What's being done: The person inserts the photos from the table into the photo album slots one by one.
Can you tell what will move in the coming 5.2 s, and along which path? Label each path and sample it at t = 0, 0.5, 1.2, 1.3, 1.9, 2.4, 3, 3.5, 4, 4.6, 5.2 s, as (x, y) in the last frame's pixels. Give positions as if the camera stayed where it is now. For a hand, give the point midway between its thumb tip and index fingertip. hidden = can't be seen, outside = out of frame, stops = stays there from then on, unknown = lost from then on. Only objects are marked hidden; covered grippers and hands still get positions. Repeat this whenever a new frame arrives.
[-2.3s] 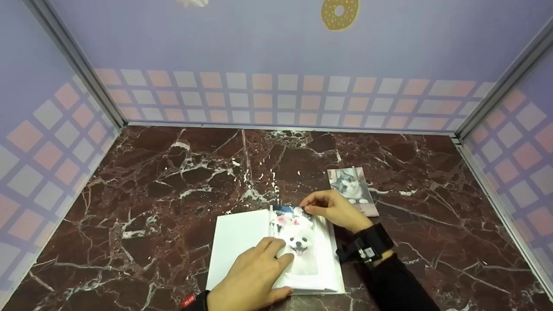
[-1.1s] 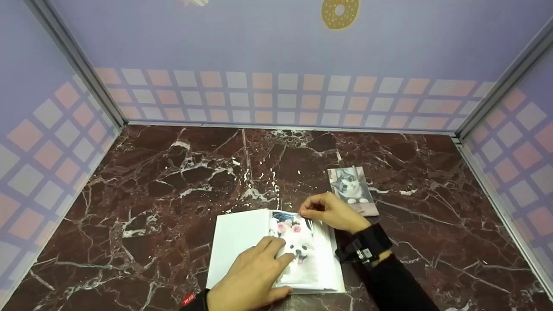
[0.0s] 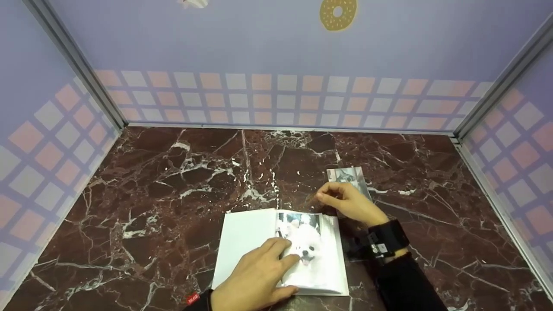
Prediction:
white photo album: (281, 253) (288, 253) (288, 254) (288, 254) (287, 255) (286, 254) (287, 254) (286, 254) (286, 254) (291, 259) (297, 264)
white puppy photo: (302, 248) (309, 249) (301, 236) (298, 234) hidden hidden hidden hidden hidden hidden hidden
left hand: (295, 271) (303, 271) (297, 265) (294, 261) (253, 263) (236, 272) (231, 276) (263, 258) (296, 271) (301, 275) (311, 281)
right hand: (314, 194) (331, 184) (345, 177) (345, 177) (342, 180) (342, 180) (344, 180) (348, 178) (356, 180) (358, 184) (359, 188)

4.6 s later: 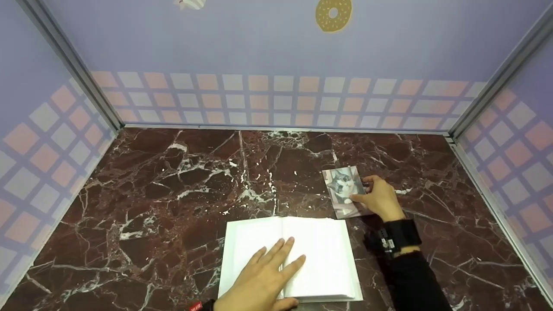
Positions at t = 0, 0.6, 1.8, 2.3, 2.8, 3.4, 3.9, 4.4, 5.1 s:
white photo album: (289, 258) (294, 263) (302, 267) (303, 267) (307, 269) stops
gray and white cat photo: (347, 192) (348, 191) (346, 190) (348, 189) (349, 188) (353, 187) (354, 182) (353, 172) (331, 172)
left hand: (299, 274) (308, 280) (318, 284) (319, 284) (324, 286) (328, 287) (307, 262) (287, 256) (287, 259)
right hand: (354, 184) (355, 187) (359, 185) (360, 185) (362, 184) (365, 182) (368, 177) (365, 172) (346, 175)

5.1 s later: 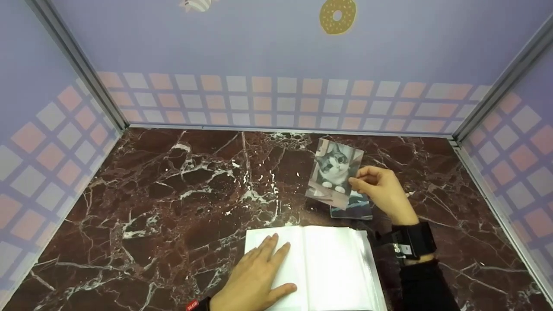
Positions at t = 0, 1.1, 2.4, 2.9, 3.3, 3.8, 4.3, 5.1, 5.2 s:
gray and white cat photo: (334, 174) (290, 187) (290, 187) (288, 188) (284, 191) (282, 191) (281, 195) (281, 206) (281, 207)
right hand: (349, 177) (304, 193) (304, 195) (304, 196) (301, 197) (293, 196) (293, 200) (298, 208) (297, 208)

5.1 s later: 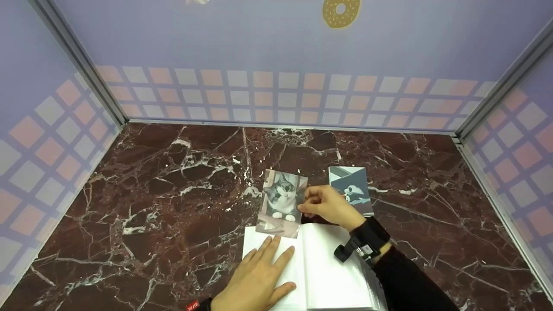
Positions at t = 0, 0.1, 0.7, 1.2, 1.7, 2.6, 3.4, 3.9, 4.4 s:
gray and white cat photo: (282, 203) (282, 204) (279, 208) (279, 212) (278, 220) (278, 227) (278, 229) (278, 232) (278, 236)
left hand: (291, 262) (291, 261) (292, 261) (292, 261) (292, 261) (292, 263) (300, 285) stops
right hand: (298, 205) (298, 205) (292, 186) (289, 187) (286, 194) (287, 200) (286, 200) (286, 203) (285, 207)

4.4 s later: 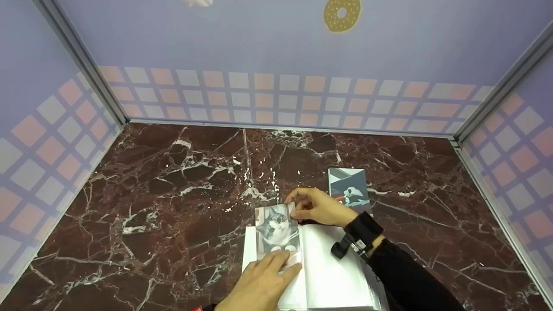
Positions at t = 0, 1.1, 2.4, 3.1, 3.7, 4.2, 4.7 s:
gray and white cat photo: (278, 237) (280, 239) (279, 244) (278, 248) (279, 250) stops
right hand: (285, 208) (286, 208) (287, 213) (288, 217) stops

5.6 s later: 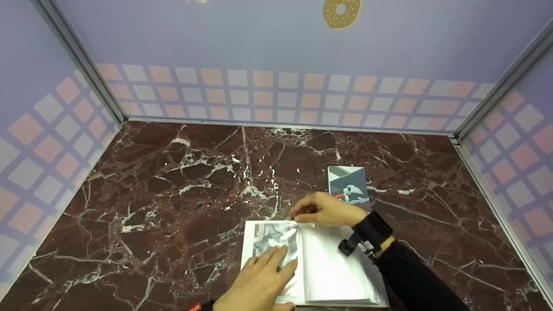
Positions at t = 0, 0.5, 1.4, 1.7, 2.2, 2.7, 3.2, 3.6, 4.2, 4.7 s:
white photo album: (309, 262) (304, 261) stops
blue cartoon dog photo: (349, 190) (349, 190) (349, 190) (349, 190) (350, 190) (351, 189) (351, 188) (354, 182) (355, 175) (347, 175)
left hand: (292, 278) (286, 279) (298, 263) (312, 266) (315, 269) stops
right hand: (290, 215) (316, 195) (347, 182) (356, 172) (356, 171) (357, 173) (360, 177) (363, 171) (363, 176) (357, 183)

